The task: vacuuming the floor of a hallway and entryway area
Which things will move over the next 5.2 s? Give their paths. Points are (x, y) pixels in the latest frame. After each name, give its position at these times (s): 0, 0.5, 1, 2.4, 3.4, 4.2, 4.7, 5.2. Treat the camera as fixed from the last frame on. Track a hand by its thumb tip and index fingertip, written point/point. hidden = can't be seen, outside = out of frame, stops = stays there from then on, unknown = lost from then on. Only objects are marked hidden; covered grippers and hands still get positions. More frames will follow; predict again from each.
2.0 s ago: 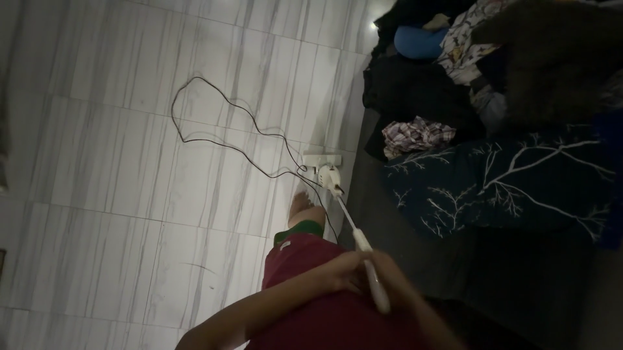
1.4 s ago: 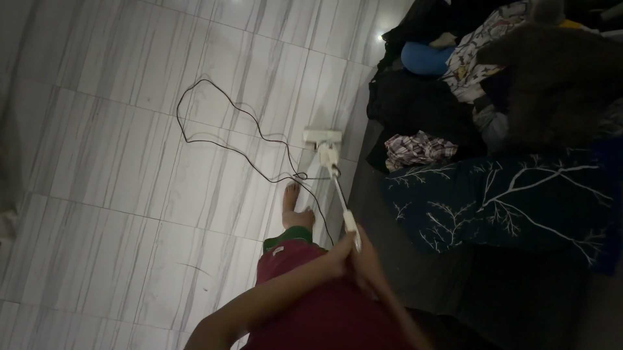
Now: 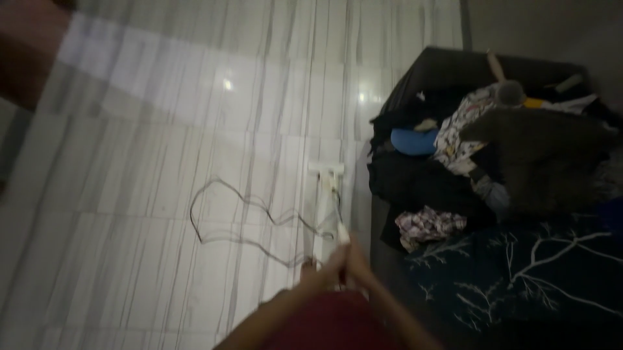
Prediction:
white stick vacuum cleaner: (332, 190) (331, 239) (332, 253) (295, 173) (301, 268) (271, 176) (267, 148) (258, 183)
right hand: (348, 242)/(344, 234) (360, 283)/(356, 269) (377, 306)/(373, 293) (302, 234)/(313, 221) outside/(341, 331) (285, 224)/(294, 209) (272, 189)/(284, 178) (265, 236)/(278, 226)

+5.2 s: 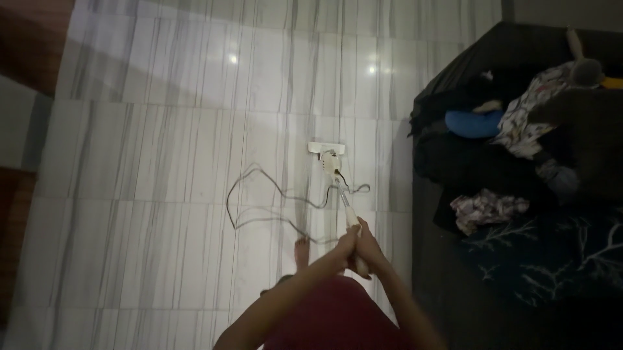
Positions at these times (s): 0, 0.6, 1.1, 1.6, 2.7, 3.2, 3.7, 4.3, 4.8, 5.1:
white stick vacuum cleaner: (334, 172) (329, 210) (324, 204) (329, 196) (391, 321) outside outside outside (370, 331) (331, 270)
black power cord: (280, 220) (280, 220) (280, 220) (334, 233) outside outside outside outside (338, 263) (338, 263)
left hand: (356, 222)/(362, 234) (345, 288)/(352, 299) (338, 302)/(338, 313) (336, 284)/(338, 297) outside outside outside outside outside (312, 336)/(309, 337)
right hand: (351, 227)/(357, 216) (353, 280)/(347, 268) (324, 225)/(334, 208) (350, 271)/(351, 274) outside unknown

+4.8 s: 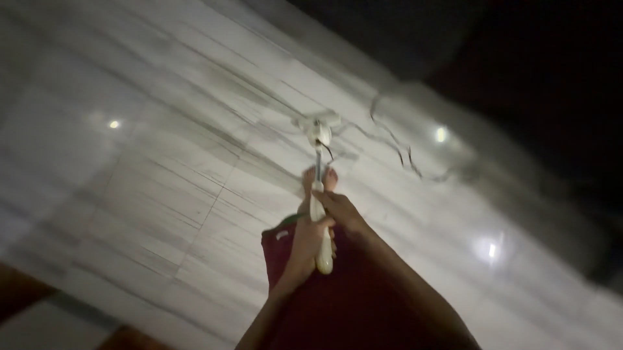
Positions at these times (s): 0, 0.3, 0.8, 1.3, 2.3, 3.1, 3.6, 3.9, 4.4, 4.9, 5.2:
white stick vacuum cleaner: (318, 148) (258, 154) (193, 184) (202, 186) (79, 136) (72, 125) (149, 167) (178, 177) (154, 168) (92, 141) (70, 124)
left hand: (330, 217)/(328, 224) (300, 200)/(302, 203) (256, 198)/(266, 200) (259, 187)/(282, 190) (133, 140)/(166, 136) (141, 137)/(177, 138) (231, 168)/(259, 170) (263, 172)/(289, 174) (228, 169)/(257, 168) (159, 153)/(185, 152) (132, 138)/(159, 139)
right hand: (316, 192)/(312, 208) (280, 186)/(279, 195) (234, 202)/(238, 205) (271, 226)/(274, 208) (130, 154)/(125, 135) (143, 156)/(129, 133) (204, 192)/(214, 170) (244, 197)/(245, 176) (211, 194)/(210, 174) (157, 171)/(145, 148) (139, 156)/(121, 133)

